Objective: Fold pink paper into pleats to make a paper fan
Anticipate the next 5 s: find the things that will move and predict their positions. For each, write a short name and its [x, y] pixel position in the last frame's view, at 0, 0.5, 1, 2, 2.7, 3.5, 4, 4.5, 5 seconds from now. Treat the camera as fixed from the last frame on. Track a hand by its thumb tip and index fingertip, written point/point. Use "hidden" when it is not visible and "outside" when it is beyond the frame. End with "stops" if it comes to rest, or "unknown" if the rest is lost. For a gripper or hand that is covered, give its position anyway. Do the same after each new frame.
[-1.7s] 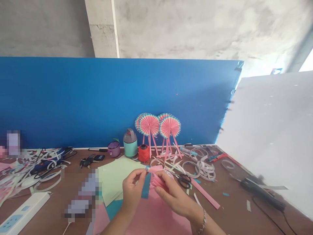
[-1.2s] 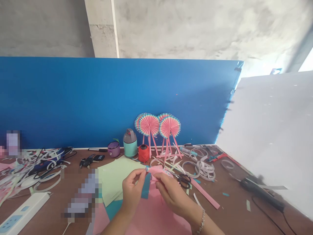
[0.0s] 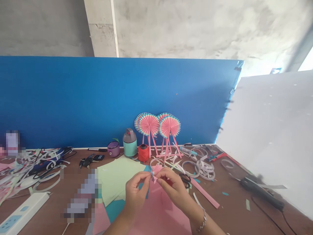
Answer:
left hand: [149, 177]/[152, 178] [150, 178]/[153, 180] [150, 178]/[154, 180] [151, 180]/[154, 182] [158, 183]/[154, 179] [150, 174]/[148, 175] [142, 167]/[141, 168] [142, 169]/[141, 169] [143, 170]/[141, 170]
right hand: [158, 178]/[156, 181] [159, 178]/[156, 181] [159, 178]/[157, 181] [160, 177]/[159, 180] [160, 177]/[158, 181] [165, 182]/[158, 179] [164, 176]/[162, 176] [163, 173]/[163, 176] [163, 173]/[163, 176]

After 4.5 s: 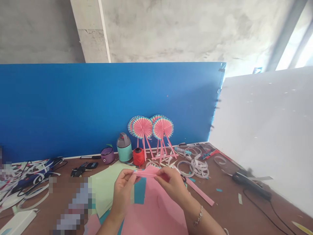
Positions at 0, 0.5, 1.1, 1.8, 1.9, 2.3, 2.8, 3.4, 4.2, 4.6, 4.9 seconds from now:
pleated pink paper with blue edges: [145, 174] [145, 175] [145, 173] [142, 176] [142, 176] [139, 173] [139, 174] [139, 176] [133, 177] stops
left hand: [136, 174]/[135, 174] [137, 175]/[135, 175] [139, 175]/[136, 166] [142, 177]/[143, 170] [142, 176]/[143, 169] [137, 173]/[138, 168] [137, 173]/[139, 170] [136, 175]/[138, 174] [141, 176]/[141, 168] stops
right hand: [157, 176]/[158, 179] [158, 176]/[158, 179] [156, 176]/[157, 180] [154, 179]/[155, 183] [154, 180]/[155, 184] [156, 180]/[156, 179] [157, 176]/[158, 179] [156, 176]/[161, 178] [153, 182]/[156, 178] stops

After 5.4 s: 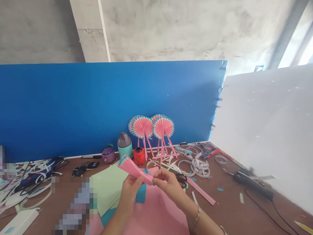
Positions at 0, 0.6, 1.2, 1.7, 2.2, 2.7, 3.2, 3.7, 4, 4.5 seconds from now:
pleated pink paper with blue edges: hidden [141, 168] [145, 172] stops
left hand: [143, 175]/[144, 172] [143, 173]/[144, 171] [144, 174]/[144, 170] [143, 173]/[143, 170] [144, 173]/[143, 171] [144, 173]/[144, 171] [145, 174]/[145, 171] [146, 175]/[146, 171] [149, 179]/[147, 174] [147, 180]/[147, 172]
right hand: [154, 179]/[155, 181] [154, 177]/[155, 184] [150, 187]/[152, 187] [151, 187]/[152, 185] [151, 187]/[152, 186] [151, 189]/[151, 185] [154, 192]/[147, 183] [158, 189]/[149, 186] [150, 195]/[144, 190] [153, 193]/[144, 186]

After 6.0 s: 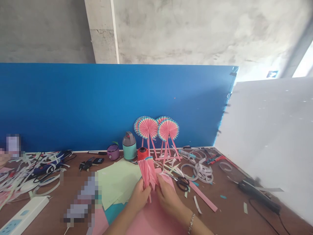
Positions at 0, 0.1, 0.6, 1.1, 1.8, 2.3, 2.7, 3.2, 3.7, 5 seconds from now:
pleated pink paper with blue edges: [145, 176] [145, 176] [146, 176] [146, 175] [145, 174] [140, 177] [146, 181] [152, 191] [155, 180] [134, 176]
pleated pink paper with blue edges: [153, 173] [153, 174] [155, 176] [155, 177] [158, 176] [170, 165] [169, 172] [166, 172] [177, 174] [162, 176]
left hand: [151, 187]/[152, 184] [151, 187]/[151, 185] [153, 188]/[156, 181] [151, 183]/[150, 175] [148, 182]/[147, 178] [143, 179]/[147, 180] [147, 182]/[153, 187] [155, 192]/[161, 201] [149, 182]/[151, 180] [131, 169]/[132, 167]
right hand: [158, 187]/[151, 179] [159, 188]/[151, 178] [157, 194]/[151, 181] [154, 188]/[151, 174] [160, 182]/[158, 183] [171, 174]/[171, 173] [159, 176]/[162, 179] [158, 177]/[167, 183] [167, 169]/[174, 178] [160, 180]/[158, 176]

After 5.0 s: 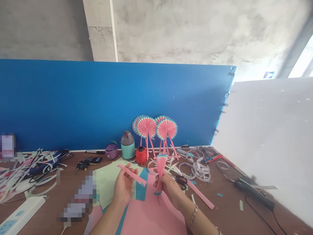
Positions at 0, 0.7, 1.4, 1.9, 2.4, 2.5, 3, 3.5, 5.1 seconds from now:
pleated pink paper with blue edges: [132, 175] [145, 191] [148, 191] [142, 185] [138, 186] [139, 187] [144, 190] [145, 196] [141, 196]
pleated pink paper with blue edges: [160, 175] [155, 182] [155, 184] [157, 179] [154, 191] [154, 191] [155, 192] [155, 194] [160, 187]
left hand: [130, 168]/[130, 166] [142, 173]/[148, 169] [145, 173]/[151, 170] [140, 172]/[141, 172] [134, 170]/[135, 171] [134, 168]/[136, 172] [143, 171]/[151, 180] [141, 171]/[150, 190] [147, 179]/[146, 181]
right hand: [158, 178]/[156, 175] [154, 179]/[151, 182] [150, 189]/[147, 189] [158, 174]/[157, 182] [151, 189]/[150, 189] [152, 189]/[150, 188] [153, 182]/[150, 186] [152, 185]/[148, 183] [158, 175]/[155, 174]

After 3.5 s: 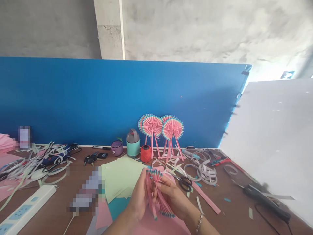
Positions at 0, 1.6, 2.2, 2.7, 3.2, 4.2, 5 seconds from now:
pleated pink paper with blue edges: [150, 195] [145, 193] [147, 194] [148, 197] [150, 198] [153, 200] [155, 200]
pleated pink paper with blue edges: [160, 193] [165, 187] [162, 196] [159, 195] [157, 201] [159, 202] [161, 201]
left hand: [147, 170]/[155, 189] [152, 177]/[151, 179] [147, 168]/[150, 176] [147, 171]/[154, 177] unknown
right hand: [157, 184]/[152, 182] [163, 174]/[160, 173] [161, 176]/[155, 182] [157, 182]/[155, 184] [154, 187]/[152, 184] [154, 185]/[152, 181] [155, 183]/[151, 182]

